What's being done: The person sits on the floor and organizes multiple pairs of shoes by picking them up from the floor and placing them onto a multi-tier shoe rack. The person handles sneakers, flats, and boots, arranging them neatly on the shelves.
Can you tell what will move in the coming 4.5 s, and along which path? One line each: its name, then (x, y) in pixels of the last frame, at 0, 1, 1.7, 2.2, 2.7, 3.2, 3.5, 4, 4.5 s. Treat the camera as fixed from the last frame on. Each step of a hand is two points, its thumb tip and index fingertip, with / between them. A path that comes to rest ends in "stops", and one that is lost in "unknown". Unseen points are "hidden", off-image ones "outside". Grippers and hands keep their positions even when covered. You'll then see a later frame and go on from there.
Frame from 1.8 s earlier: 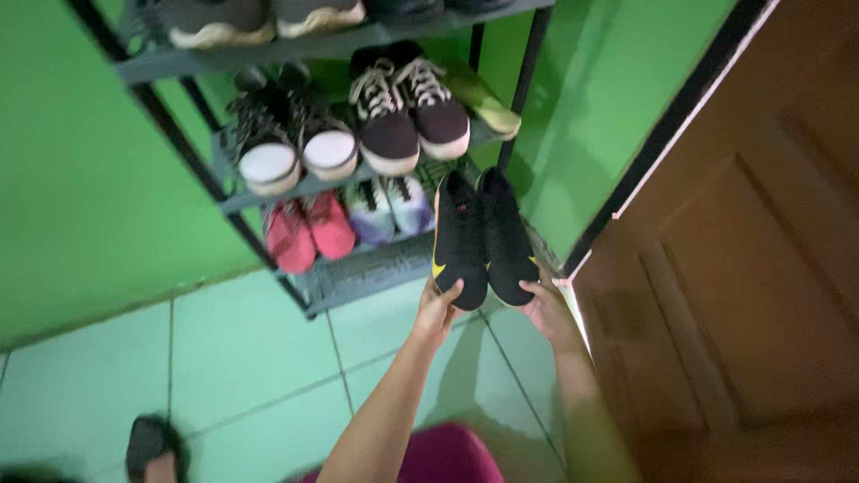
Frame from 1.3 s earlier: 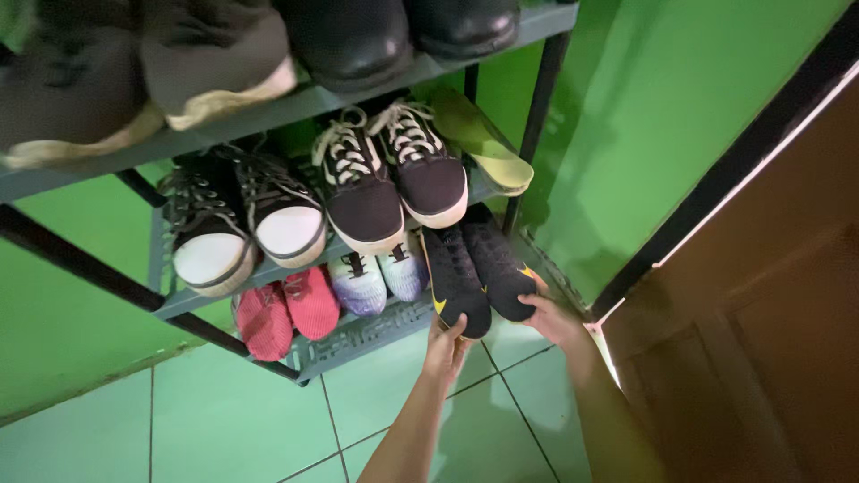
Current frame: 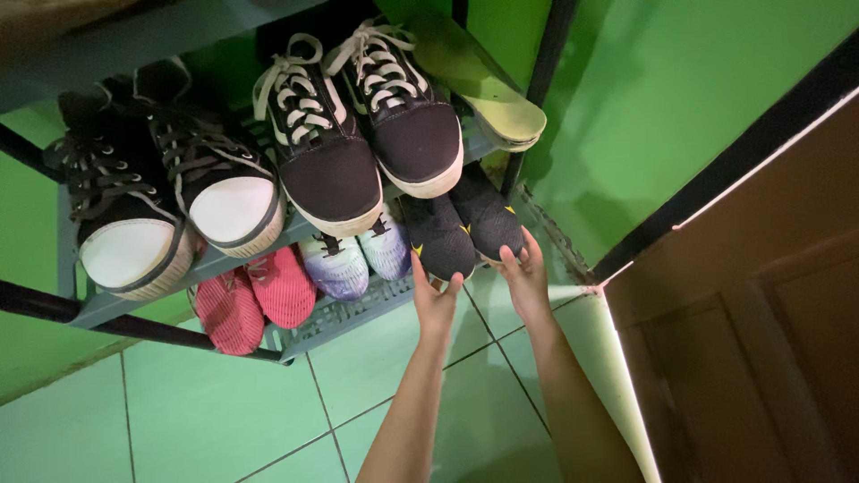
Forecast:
black cleat with yellow swoosh: (438, 235) (434, 226) (429, 219) (444, 209) (447, 220) stops
black cleat with yellow swoosh: (487, 215) (482, 209) (479, 204) (489, 195) (487, 202) stops
left hand: (463, 275)/(416, 250) (458, 263)/(409, 242) (457, 251)/(410, 238) (435, 353)/(378, 332) (420, 384)/(370, 368) (419, 385)/(368, 367) (401, 419)/(347, 391) outside outside
right hand: (505, 249)/(518, 226) (494, 237)/(507, 217) (484, 226)/(503, 210) (451, 241)/(465, 218) (474, 233)/(490, 206) (456, 231)/(464, 237) (438, 300)/(473, 285) outside/(361, 441) outside

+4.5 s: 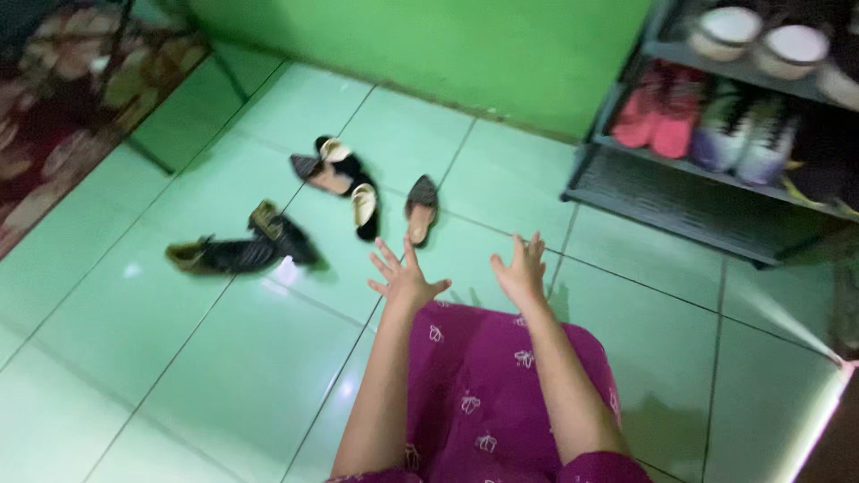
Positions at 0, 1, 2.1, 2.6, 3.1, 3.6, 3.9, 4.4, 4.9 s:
black quilted cleat with lime lining: (221, 255) (221, 255) (221, 255) (221, 255) (221, 255) (216, 266) (226, 264) (252, 285) (204, 283)
black quilted cleat with lime lining: (283, 233) (283, 233) (227, 198) (250, 236) (288, 253) (291, 256) (288, 255) (280, 255) (243, 229)
left hand: (452, 288)/(402, 235) (321, 267)/(269, 264) (338, 301)/(285, 318) (339, 300)/(286, 316) (325, 297)/(283, 319) (253, 284)/(264, 300) (268, 282)/(260, 298) (296, 298)/(289, 305) (259, 288)/(249, 296)
right hand: (492, 258)/(517, 235) (352, 232)/(356, 210) (265, 222)/(267, 214) (296, 262)/(297, 246) (329, 289)/(334, 269) (328, 292)/(333, 272) (325, 291)/(331, 271) (315, 270)/(314, 280) (293, 255)/(289, 249)

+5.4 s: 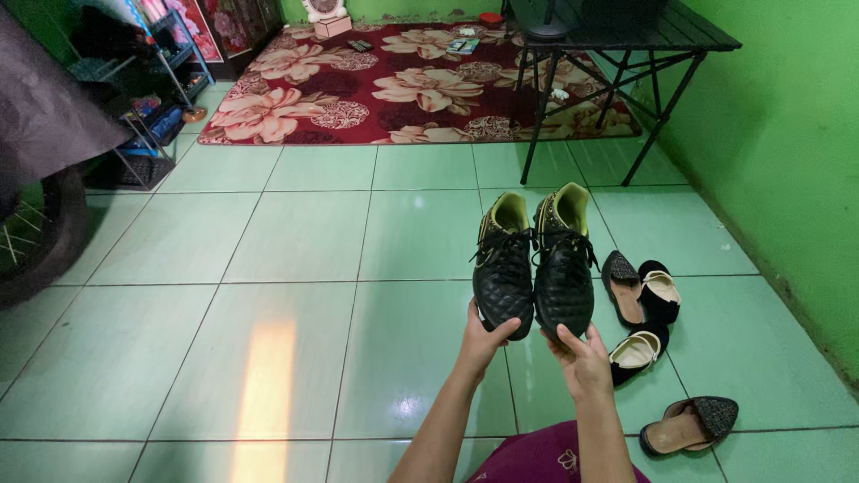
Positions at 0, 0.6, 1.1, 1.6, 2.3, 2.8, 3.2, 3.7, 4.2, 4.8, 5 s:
black quilted cleat with lime lining: (503, 267) (499, 271) (504, 271) (526, 256) (602, 255) (610, 260) (665, 281) (815, 369) outside outside outside
black quilted cleat with lime lining: (564, 263) (559, 268) (557, 280) (581, 267) (667, 280) (676, 289) (732, 320) outside outside outside outside
left hand: (517, 320)/(486, 293) (512, 324)/(481, 298) (508, 331)/(481, 302) (519, 329)/(495, 286) (582, 343)/(557, 278) (587, 348)/(565, 280) (623, 366)/(607, 296) (719, 443)/(711, 360) outside outside outside
right hand: (561, 327)/(569, 311) (556, 331)/(562, 312) (554, 343)/(560, 327) (561, 342)/(588, 311) (628, 365)/(671, 338) (630, 374)/(677, 348) (669, 401)/(716, 381) outside outside outside outside

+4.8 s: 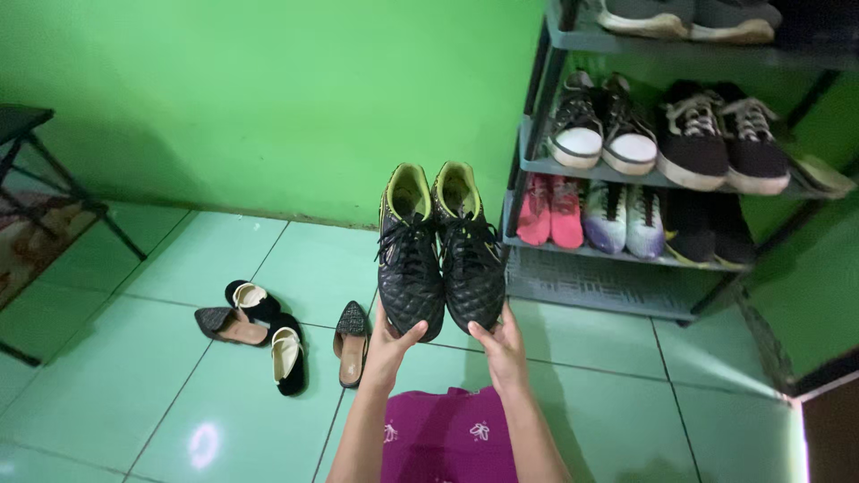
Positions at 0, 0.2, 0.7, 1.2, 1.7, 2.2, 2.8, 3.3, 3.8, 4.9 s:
black quilted cleat with lime lining: (409, 254) (416, 263) (462, 280) (545, 304) (554, 314) (535, 345) (528, 286) (515, 283) (500, 284) (524, 282)
black quilted cleat with lime lining: (470, 250) (476, 264) (528, 285) (611, 317) (609, 329) (575, 362) (558, 299) (547, 292) (534, 288) (556, 287)
left hand: (424, 326)/(394, 286) (426, 335)/(397, 291) (468, 359)/(440, 305) (543, 384)/(511, 326) (548, 388)/(521, 338) (532, 405)/(505, 374) (528, 319)/(508, 304) (510, 319)/(489, 301) (494, 304)/(482, 301) (482, 352)/(456, 316)
right hand: (469, 326)/(488, 288) (469, 339)/(492, 302) (513, 368)/(542, 330) (589, 403)/(619, 367) (588, 407)/(613, 376) (567, 427)/(586, 405) (554, 333)/(563, 321) (541, 315)/(553, 307) (526, 304)/(541, 292) (481, 332)/(506, 316)

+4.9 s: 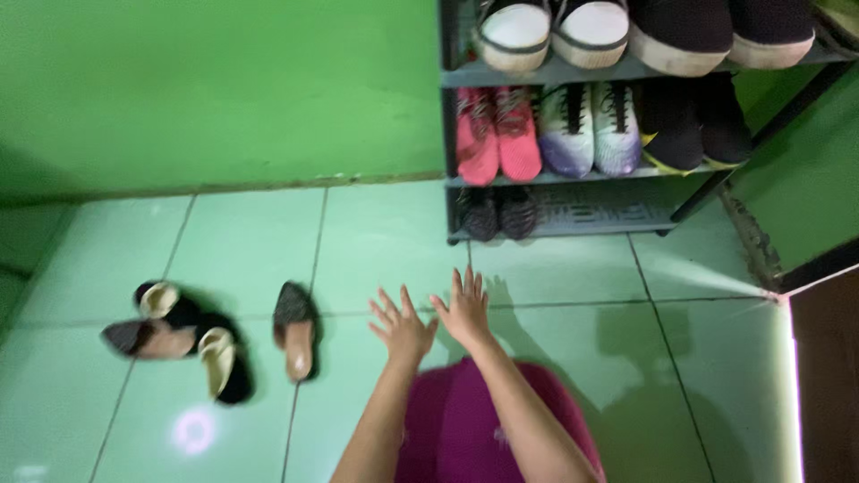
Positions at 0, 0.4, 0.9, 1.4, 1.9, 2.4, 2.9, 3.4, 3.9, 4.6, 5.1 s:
black pointed mule with tan insole: (295, 330) (295, 330) (295, 330) (295, 330) (295, 330) (295, 330) (291, 327) (235, 331) (194, 458) stops
black flat with cream strap: (223, 360) (223, 360) (223, 360) (223, 360) (223, 360) (223, 360) (223, 360) (223, 360) (223, 360) (264, 308) (239, 304)
left hand: (438, 322)/(399, 286) (392, 355)/(346, 313) (413, 377)/(367, 330) (399, 377)/(350, 342) (325, 419)/(265, 393) outside outside (295, 476)/outside (296, 471)/outside (297, 471)/outside (301, 474)/outside
right hand: (433, 298)/(460, 270) (390, 339)/(422, 295) (430, 351)/(458, 306) (411, 351)/(425, 308) (352, 367)/(357, 330) (259, 416)/(257, 378) (293, 370)/(300, 325) (254, 375)/(249, 336) (219, 457)/(203, 423) (305, 299)/(309, 291) (219, 337)/(217, 319)

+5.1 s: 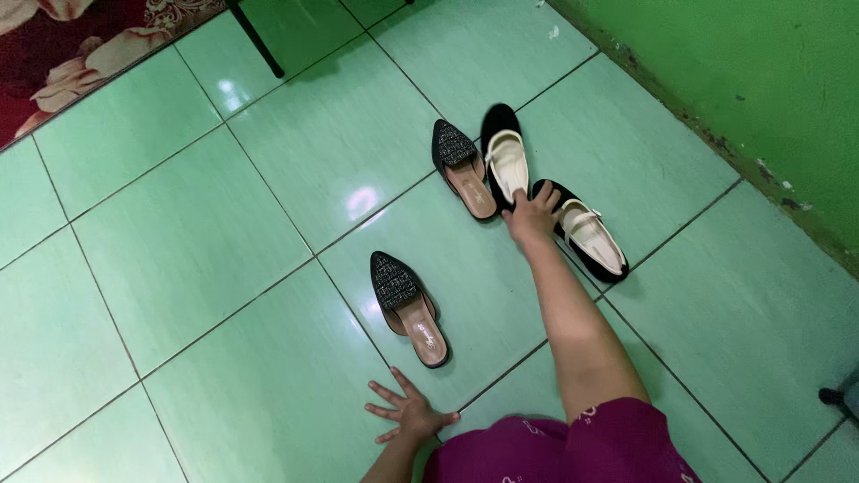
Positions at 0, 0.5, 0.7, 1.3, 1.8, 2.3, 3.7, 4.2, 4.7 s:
black pointed mule with tan insole: (409, 309) (409, 309) (409, 309) (409, 309) (409, 309) (409, 309) (371, 328) (374, 328) (393, 357)
black pointed mule with tan insole: (463, 170) (463, 170) (463, 170) (463, 170) (461, 165) (457, 183) (409, 301) (417, 303) (435, 337)
black flat with cream strap: (584, 233) (584, 233) (581, 232) (566, 247) (574, 246) stops
black flat with cream strap: (505, 158) (537, 258) (542, 262) (526, 266) (539, 264) stops
left hand: (461, 415)/(386, 370) (462, 412)/(388, 366) (463, 414)/(390, 367) (464, 415)/(391, 368) (463, 413)/(392, 368) (466, 410)/(393, 365) (402, 364)/(394, 357) (402, 356)/(388, 355) (413, 381)/(401, 375)
right hand: (502, 216)/(515, 197) (556, 318)/(565, 299) (562, 315)/(573, 296) (544, 318)/(561, 308) (468, 235)/(472, 195) (451, 218)/(460, 190) (426, 346)/(451, 321) (441, 338)/(446, 332) (440, 372)/(442, 353)

